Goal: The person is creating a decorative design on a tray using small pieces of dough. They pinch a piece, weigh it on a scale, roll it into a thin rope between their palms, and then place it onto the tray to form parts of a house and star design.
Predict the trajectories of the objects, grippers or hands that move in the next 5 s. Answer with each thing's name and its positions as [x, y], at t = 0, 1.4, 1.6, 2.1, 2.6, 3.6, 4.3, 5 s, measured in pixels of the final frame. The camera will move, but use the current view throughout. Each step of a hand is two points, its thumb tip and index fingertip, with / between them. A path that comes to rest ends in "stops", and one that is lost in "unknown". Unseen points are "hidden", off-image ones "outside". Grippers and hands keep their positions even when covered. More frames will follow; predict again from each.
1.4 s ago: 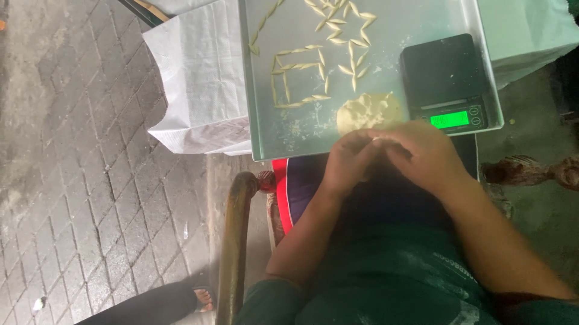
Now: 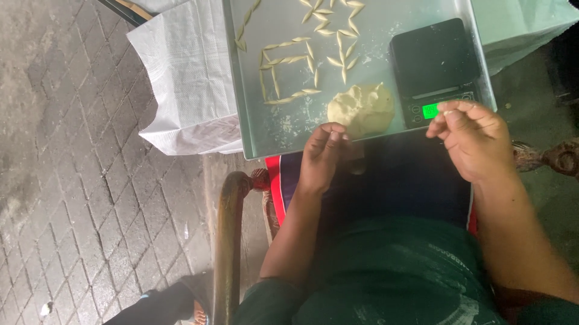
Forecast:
small tapered dough piece: [447, 112] [411, 131] [409, 136] [381, 150] [392, 144] [415, 131] [406, 133] [405, 133]
left hand: [337, 133]/[344, 132] [342, 140]/[347, 140] [345, 140]/[356, 136] [384, 145]/[377, 143] [383, 148]/[376, 143] [342, 135]/[356, 141] [336, 134]/[353, 129] [342, 138]/[351, 132]
right hand: [450, 114]/[445, 108] [407, 139]/[400, 128] [405, 139]/[398, 137] [381, 152]/[384, 142] [385, 149]/[388, 146] [413, 132]/[402, 135] [410, 133]/[400, 133] [406, 136]/[395, 128]

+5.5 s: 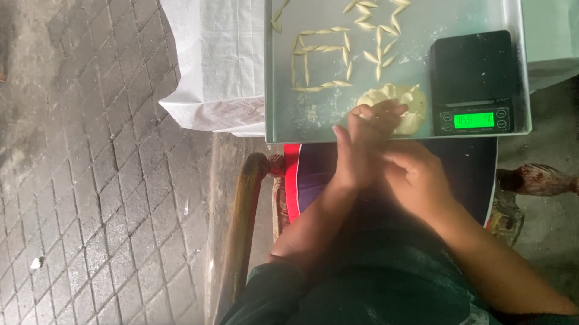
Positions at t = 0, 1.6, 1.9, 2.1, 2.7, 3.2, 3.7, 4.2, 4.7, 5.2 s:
small tapered dough piece: hidden hidden hidden [366, 139] hidden hidden [302, 88] hidden hidden hidden
small tapered dough piece: [365, 116] hidden [354, 118] [354, 110] [347, 113] [327, 103] [297, 102] [300, 103] stops
left hand: [334, 128]/[375, 115] [345, 149]/[378, 122] [332, 145]/[372, 110] [310, 126]/[355, 113] [324, 143]/[355, 110] [289, 117]/[329, 100] [281, 109]/[298, 101] [291, 106]/[314, 102] [295, 104]/[313, 102] [298, 103]/[312, 102]
right hand: [378, 161]/[378, 151] [363, 151]/[392, 108] [367, 102]/[414, 56] [387, 93]/[403, 50] [368, 113]/[381, 56] [338, 145]/[337, 127] [305, 85]/[304, 75] [294, 22]/[293, 20] stops

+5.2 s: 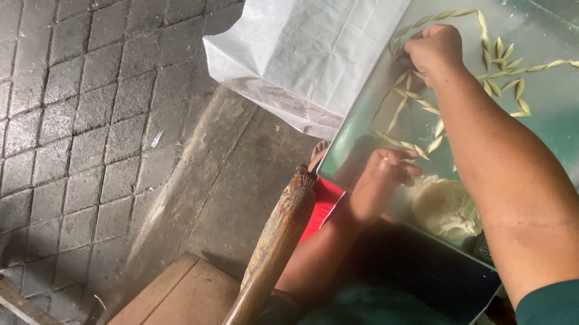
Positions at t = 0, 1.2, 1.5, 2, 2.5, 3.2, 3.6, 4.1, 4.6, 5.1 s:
small tapered dough piece: [386, 161] [416, 185] hidden hidden hidden hidden [446, 268] [441, 171] [437, 74] [421, 62]
left hand: [386, 161]/[398, 165] [427, 182]/[425, 152] [434, 218]/[462, 195] [449, 279]/[530, 251] [461, 263]/[523, 234] [425, 252]/[489, 218] [417, 207]/[498, 211] [408, 197]/[467, 182] [412, 182]/[436, 178] [437, 205]/[454, 199]
right hand: [412, 50]/[410, 46] [427, 194]/[422, 182] [434, 250]/[440, 237] [442, 263]/[450, 249] [472, 288]/[535, 245] [424, 211]/[494, 200] outside/[562, 211] [415, 243]/[422, 221] [442, 70]/[438, 59] [415, 43]/[414, 43]

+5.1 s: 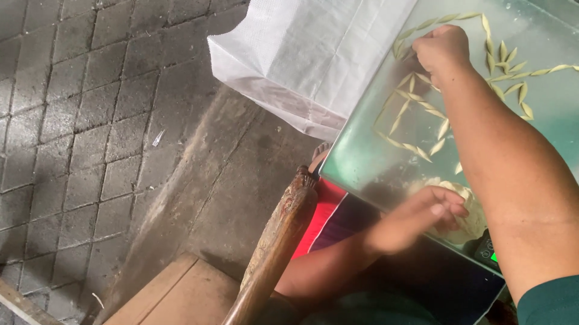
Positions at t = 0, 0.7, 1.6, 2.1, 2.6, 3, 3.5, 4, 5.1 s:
small tapered dough piece: [427, 66] [410, 54] [408, 56] stops
small dough lump: hidden hidden hidden hidden hidden hidden hidden [454, 203] [531, 224]
left hand: [442, 209]/[459, 203] [447, 207]/[455, 203] [439, 199]/[446, 195] [437, 198]/[445, 192] [436, 195]/[443, 191] [429, 190]/[429, 181] [476, 226]/[465, 189] [463, 222]/[470, 202] [451, 235]/[462, 211]
right hand: [421, 47]/[420, 46] [427, 48]/[420, 37] [422, 51]/[416, 48] [422, 52]/[417, 48] [426, 51]/[419, 45] [444, 113]/[441, 107] [465, 211]/[449, 199] [461, 213]/[457, 199] outside

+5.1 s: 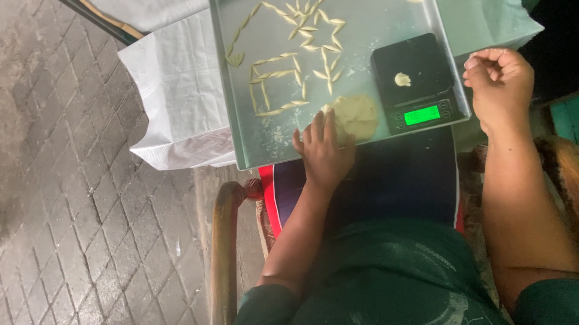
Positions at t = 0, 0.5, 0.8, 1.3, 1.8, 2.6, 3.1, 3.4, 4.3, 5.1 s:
small dough lump: [403, 80] [403, 80] [403, 80] [402, 80] [394, 89] [404, 81] [409, 63] [409, 63] [409, 64] [390, 81]
left hand: [347, 133]/[331, 112] [341, 134]/[342, 124] [341, 135]/[343, 126] [341, 135]/[345, 129] [351, 141]/[351, 138] [333, 129]/[333, 119] [330, 132]/[337, 124] [335, 135]/[337, 123] [337, 134]/[336, 126] [347, 135]/[345, 126]
right hand: [471, 60]/[472, 57] [475, 72]/[478, 71] [471, 75]/[473, 71] [402, 81]/[405, 71] [393, 96]/[387, 81] [404, 81]/[398, 80] [453, 62]/[448, 56] [461, 64]/[457, 61] [410, 61]/[410, 52] [391, 79]/[392, 73]

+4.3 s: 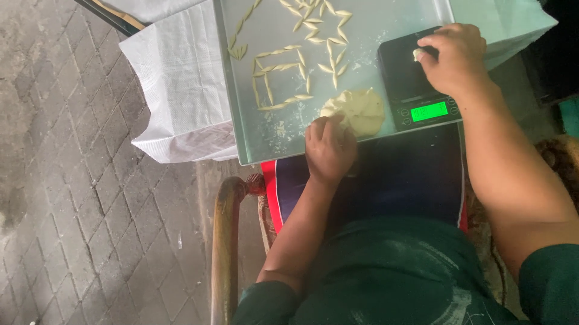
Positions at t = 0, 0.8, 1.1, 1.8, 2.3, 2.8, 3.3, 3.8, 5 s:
small dough lump: [418, 55] [398, 73] [361, 118] [382, 113] [390, 117] [365, 146] [361, 151] [378, 139] [370, 144]
tiny dough bit: hidden hidden hidden hidden hidden hidden hidden [343, 136] [363, 144]
left hand: [342, 128]/[341, 119] [353, 129]/[350, 119] [362, 125]/[356, 122] [343, 127]/[342, 128] [331, 141]/[333, 129] [364, 147]/[357, 139] [366, 148]/[357, 148] [342, 142]/[346, 134] [369, 151]/[366, 138]
right hand: [419, 53]/[419, 43] [399, 71]/[400, 65] [356, 120]/[358, 111] [381, 113]/[385, 106] [395, 118]/[394, 108] [366, 149]/[369, 141] [366, 149]/[371, 147] [382, 138]/[382, 128] [376, 149]/[374, 141]

